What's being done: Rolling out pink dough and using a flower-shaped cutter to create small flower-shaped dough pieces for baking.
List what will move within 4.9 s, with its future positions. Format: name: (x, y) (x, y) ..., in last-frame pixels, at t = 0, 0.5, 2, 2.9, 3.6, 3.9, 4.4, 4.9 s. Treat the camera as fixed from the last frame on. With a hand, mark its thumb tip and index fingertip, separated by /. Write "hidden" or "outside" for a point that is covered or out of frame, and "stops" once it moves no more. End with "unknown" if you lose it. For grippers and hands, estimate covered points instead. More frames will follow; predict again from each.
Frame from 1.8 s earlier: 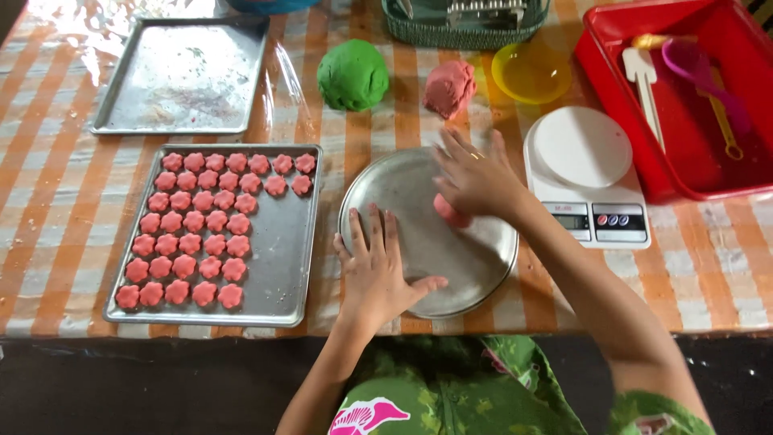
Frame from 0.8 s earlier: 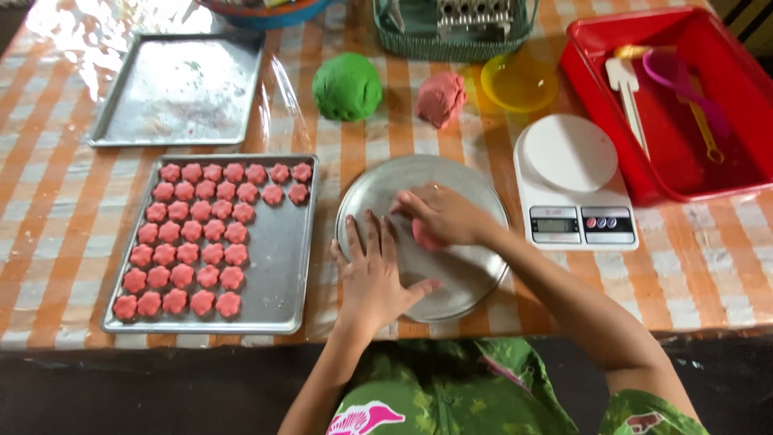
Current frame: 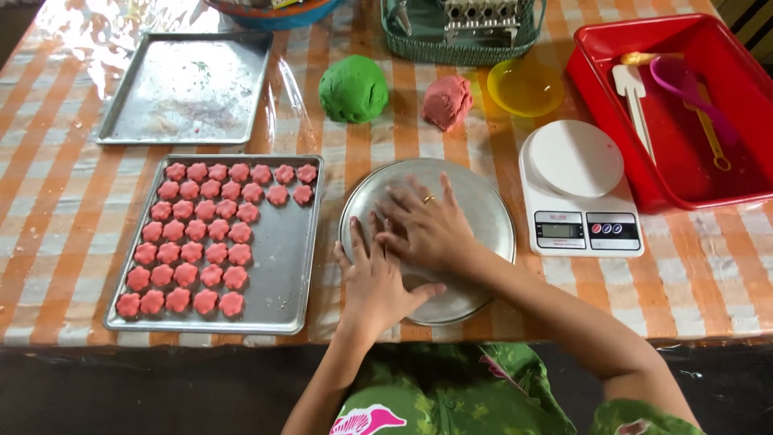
pink dough piece: (434, 233) (436, 230) (436, 230) (433, 221) stops
steel rolling pin: hidden hidden (434, 223) (433, 225) (431, 192) (435, 201) (436, 224) (440, 242)
left hand: (445, 292)/(388, 228) (447, 289)/(388, 221) (401, 234)/(397, 210) (422, 242)/(394, 205) (401, 173)/(383, 192) (403, 180)/(390, 196) (409, 227)/(395, 193) (422, 266)/(398, 220)
right hand: (377, 241)/(378, 206) (663, 97)/(662, 83) (473, 234)/(483, 218) (464, 226)/(469, 191) (461, 175)/(460, 169) (464, 189)/(464, 181) (467, 230)/(467, 194) (467, 264)/(472, 220)

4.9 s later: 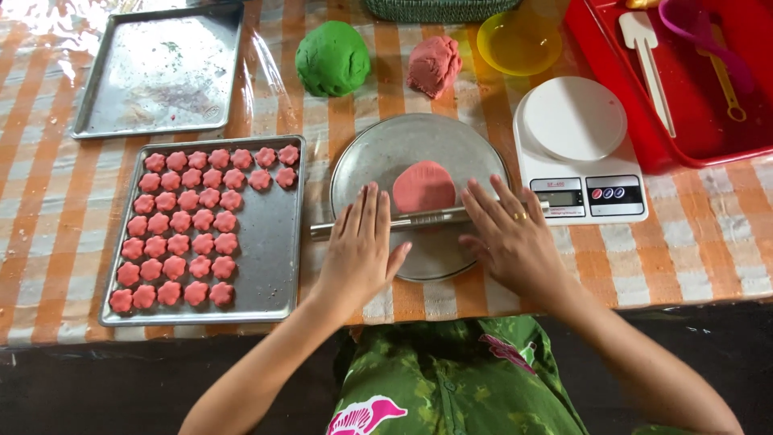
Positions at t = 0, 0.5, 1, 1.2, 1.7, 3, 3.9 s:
pink dough piece: (424, 191) (425, 197) (422, 195) (423, 193) (425, 191) (418, 172) (417, 169)
steel rolling pin: (430, 219) (425, 193) (420, 167) (420, 172) (426, 208) (419, 161) (418, 142)
left hand: (411, 244)/(385, 197) (405, 179)/(387, 152) (386, 120)/(382, 98) (389, 133)/(386, 109) (402, 214)/(391, 174) (388, 134)/(383, 137) (386, 94)/(370, 117)
right hand: (459, 239)/(462, 193) (448, 179)/(443, 144) (438, 122)/(444, 79) (438, 137)/(442, 95) (455, 213)/(456, 167) (445, 132)/(451, 127) (445, 89)/(466, 105)

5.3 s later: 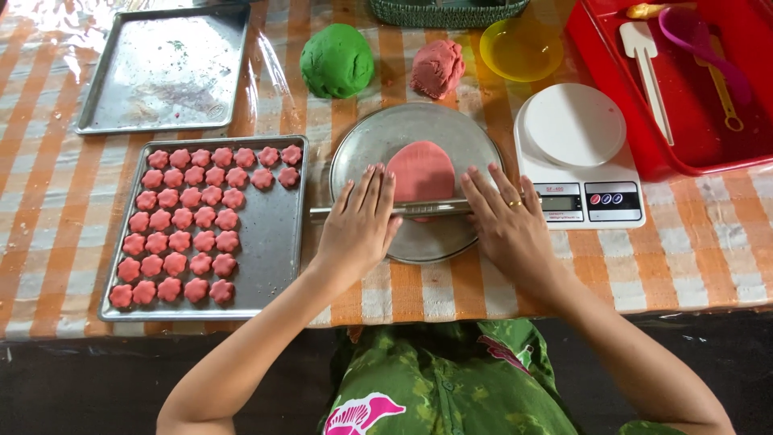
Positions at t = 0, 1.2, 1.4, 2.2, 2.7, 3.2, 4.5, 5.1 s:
steel rolling pin: (424, 209) (421, 164) (420, 159) (420, 148) (422, 188) (421, 164) (420, 124) (422, 136)
left hand: (401, 219)/(392, 179) (382, 131)/(375, 150) (382, 129)/(370, 146) (381, 167)/(384, 141) (374, 198)/(381, 185) (407, 169)/(386, 143) (390, 87)/(367, 117) (383, 153)/(384, 133)
right hand: (470, 216)/(463, 179) (449, 130)/(457, 138) (449, 124)/(458, 136) (472, 159)/(473, 135) (490, 193)/(476, 172) (434, 147)/(448, 109) (443, 67)/(455, 55) (458, 143)/(468, 127)

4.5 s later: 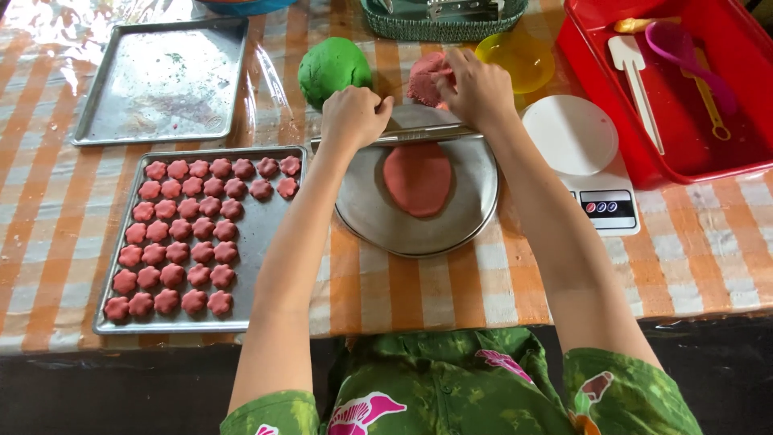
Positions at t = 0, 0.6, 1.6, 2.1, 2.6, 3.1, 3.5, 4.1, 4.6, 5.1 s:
steel rolling pin: (418, 134) (421, 145) (423, 186) (425, 194) (423, 165) (420, 145) (421, 145) (426, 201) (425, 198) (422, 173)
left hand: (388, 98)/(366, 127) (383, 163)/(383, 143) (404, 190)/(382, 147) (403, 204)/(389, 167) (392, 142)/(379, 157) (391, 98)/(366, 129) (393, 162)/(384, 138) (369, 216)/(373, 192) (420, 215)/(396, 167) (417, 155)/(400, 120)
right hand: (440, 78)/(452, 67) (456, 152)/(466, 136) (459, 178)/(461, 142) (461, 187)/(466, 156) (452, 135)/(453, 99) (457, 81)/(465, 72) (466, 148)/(468, 122) (498, 204)/(491, 179) (438, 198)/(448, 151) (427, 149)/(438, 100)

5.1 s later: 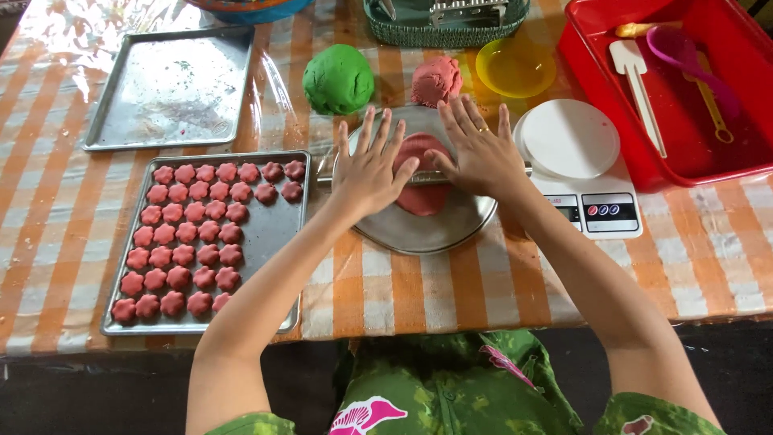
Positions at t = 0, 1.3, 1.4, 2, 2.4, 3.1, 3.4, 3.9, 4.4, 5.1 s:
steel rolling pin: (424, 176) (425, 175) (422, 171) (421, 140) (421, 129) (421, 138) (421, 153) (424, 174) (425, 183) (426, 198)
left hand: (419, 159)/(402, 125) (416, 211)/(394, 173) (423, 208)/(395, 162) (423, 130)/(398, 102) (412, 101)/(406, 84) (416, 124)/(403, 99) (419, 179)/(401, 136) (419, 252)/(404, 172) (417, 248)/(403, 178) (413, 245)/(406, 206)
right hand: (429, 153)/(440, 105) (442, 211)/(456, 164) (437, 202)/(455, 155) (427, 128)/(439, 87) (424, 94)/(438, 51) (424, 124)/(433, 86) (438, 160)/(447, 120) (444, 245)/(453, 165) (452, 242)/(453, 175) (455, 239)/(457, 198)

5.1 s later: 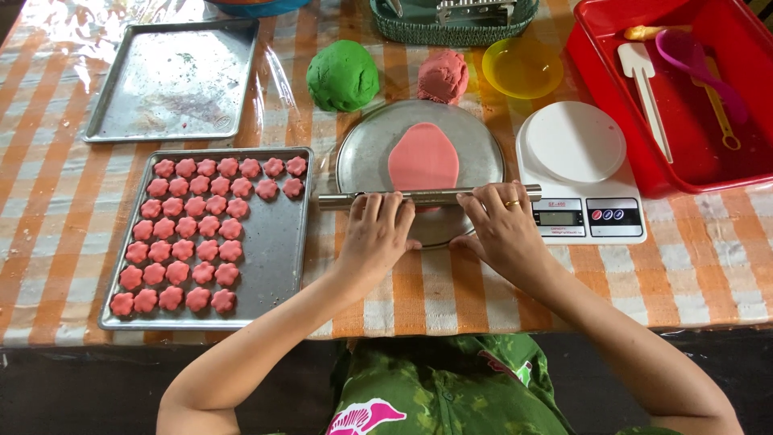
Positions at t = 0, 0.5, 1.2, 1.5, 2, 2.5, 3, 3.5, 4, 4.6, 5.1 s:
steel rolling pin: (429, 197) (427, 173) (426, 130) (423, 136) (426, 157) (428, 179) (426, 199) (633, 78) (646, 90) hidden hidden
metal multi-flower dough cutter: (475, 7) (475, 7) (475, 7) (475, 7) (475, 7) (475, 7) (475, 7) (475, 7) (475, 7) outside outside
left hand: (415, 245)/(409, 205) (440, 221)/(406, 157) (420, 94)/(394, 123) (411, 107)/(407, 112) (432, 161)/(408, 121) (427, 242)/(413, 172) (416, 279)/(417, 224) (436, 304)/(426, 241) (440, 301)/(427, 249) (435, 302)/(426, 255) (436, 299)/(423, 248)
right hand: (457, 239)/(460, 198) (434, 173)/(450, 126) (449, 63)/(456, 24) (441, 79)/(449, 45) (446, 124)/(459, 88) (450, 179)/(460, 144) (485, 229)/(466, 192) (632, 126)/(657, 98) (672, 144)/(663, 115) (458, 23)/(459, 29) outside

